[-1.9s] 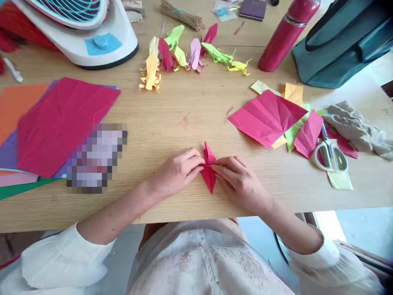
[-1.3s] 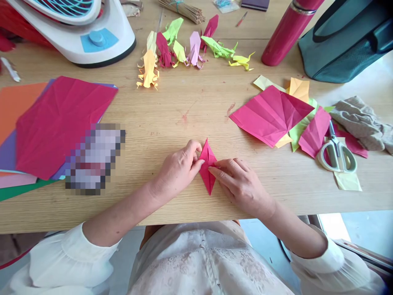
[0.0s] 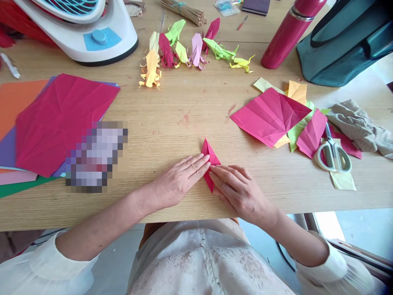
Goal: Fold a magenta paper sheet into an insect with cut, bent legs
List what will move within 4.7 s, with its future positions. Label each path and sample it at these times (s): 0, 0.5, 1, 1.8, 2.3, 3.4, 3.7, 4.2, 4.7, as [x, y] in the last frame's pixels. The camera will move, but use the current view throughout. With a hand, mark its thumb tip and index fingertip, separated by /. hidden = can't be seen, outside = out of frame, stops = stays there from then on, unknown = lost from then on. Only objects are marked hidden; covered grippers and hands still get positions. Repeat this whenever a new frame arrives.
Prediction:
folded magenta paper diamond: [209, 164] [211, 161] [209, 160] [211, 163] [213, 165] [211, 172] [210, 175] [198, 157] [199, 160]
left hand: [192, 178]/[212, 166] [204, 200]/[220, 174] [207, 204]/[221, 167] [214, 195]/[219, 158] [220, 185]/[216, 150] [213, 179]/[213, 150] [214, 179]/[216, 151] [201, 155]/[200, 152] [205, 163]/[203, 157]
right hand: [218, 190]/[205, 176] [210, 216]/[203, 186] [211, 216]/[204, 186] [210, 218]/[203, 185] [211, 216]/[203, 186] [216, 167]/[218, 167] [214, 168]/[215, 165] [204, 156]/[209, 143] [199, 161]/[207, 165]

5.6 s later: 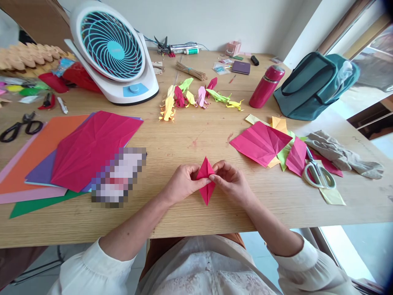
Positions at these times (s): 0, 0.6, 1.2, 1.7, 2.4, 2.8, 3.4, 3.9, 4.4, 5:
folded magenta paper diamond: [206, 179] [206, 184] [209, 192] [208, 189] [208, 174] [212, 174] [214, 174] [213, 174] [208, 180] [206, 182]
left hand: [213, 179]/[207, 181] [214, 185]/[202, 186] [211, 195]/[205, 193] [214, 190]/[208, 188] [211, 173]/[208, 172] [212, 171]/[205, 177] [214, 177]/[199, 181] [210, 172]/[199, 179] [212, 175]/[205, 177] [207, 169]/[199, 173]
right hand: [211, 176]/[213, 174] [209, 181]/[214, 183] [212, 180]/[219, 182] [222, 165]/[217, 166] [208, 179]/[215, 182] [208, 177]/[213, 182] [210, 175]/[212, 177] [209, 174]/[215, 179] [202, 182]/[213, 186] [202, 182]/[211, 189]

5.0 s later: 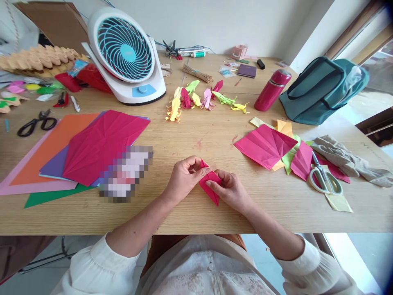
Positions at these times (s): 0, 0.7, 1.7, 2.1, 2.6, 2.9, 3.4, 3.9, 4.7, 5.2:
folded magenta paper diamond: [210, 181] [210, 184] [210, 184] [210, 184] [211, 182] [210, 183] [209, 185] [212, 166] [211, 165] [211, 169]
left hand: [212, 168]/[204, 173] [209, 164]/[197, 170] [197, 154]/[201, 168] [202, 159]/[197, 170] [217, 175]/[208, 175] [214, 170]/[205, 176] [209, 163]/[205, 170] [211, 165]/[202, 170] [208, 166]/[205, 169] [212, 172]/[206, 174]
right hand: [206, 182]/[215, 188] [206, 183]/[216, 189] [206, 184]/[215, 190] [205, 184]/[215, 190] [206, 180]/[215, 187] [206, 182]/[214, 188] [205, 184]/[215, 190] [207, 163]/[210, 169] [211, 164]/[216, 171] [210, 167]/[215, 172]

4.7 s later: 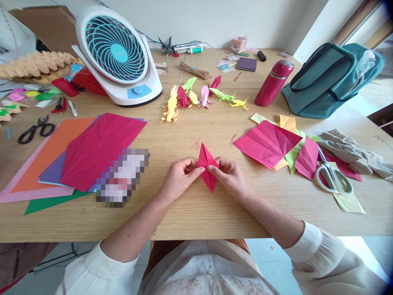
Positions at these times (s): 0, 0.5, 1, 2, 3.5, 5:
folded magenta paper diamond: [208, 167] [207, 172] [208, 170] [204, 173] [204, 177] [205, 182]
left hand: [205, 168]/[202, 171] [208, 174]/[203, 176] [208, 171]/[205, 178] [213, 176]/[204, 179] [211, 180]/[203, 182] [213, 185]/[202, 186]

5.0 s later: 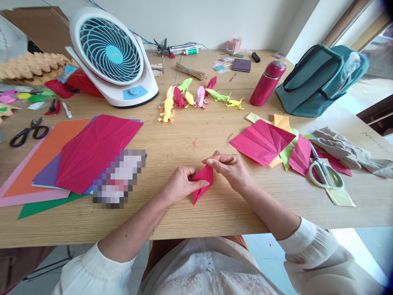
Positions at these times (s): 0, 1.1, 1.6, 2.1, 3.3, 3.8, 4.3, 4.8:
folded magenta paper diamond: [203, 180] [210, 164] [210, 168] [218, 178] [216, 189] [216, 191] [215, 200] [212, 216]
left hand: [210, 183]/[200, 185] [202, 173]/[196, 176] [194, 173]/[185, 182] [216, 191]/[223, 188] [216, 221]/[217, 192] [224, 230]/[219, 192] [225, 248]/[219, 204] [204, 249]/[206, 224]
right hand: [206, 161]/[207, 166] [214, 155]/[215, 161] [217, 160]/[222, 166] [222, 174]/[226, 172] [211, 228]/[216, 194] [226, 223]/[233, 191] [220, 241]/[218, 207] [227, 241]/[221, 222]

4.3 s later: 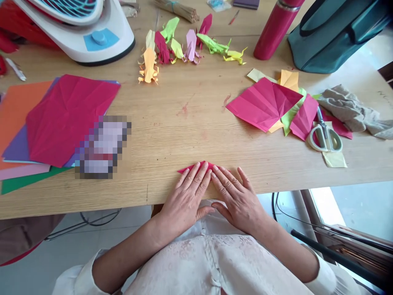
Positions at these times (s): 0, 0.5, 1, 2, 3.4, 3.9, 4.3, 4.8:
folded magenta paper diamond: [207, 168] [204, 183] [206, 184] [206, 186] [204, 187] [206, 186] stops
left hand: [216, 208]/[212, 172] [196, 211]/[198, 190] [200, 205]/[208, 196] [203, 201]/[210, 196] [186, 202]/[196, 195] [204, 200]/[211, 198] [205, 199]/[213, 194] [204, 198]/[210, 197]
right hand: [211, 204]/[210, 174] [219, 203]/[213, 187] [215, 199]/[212, 194] [219, 202]/[211, 201] [213, 200]/[207, 201] [218, 198]/[212, 198] [221, 196]/[215, 196] [225, 195]/[220, 194]

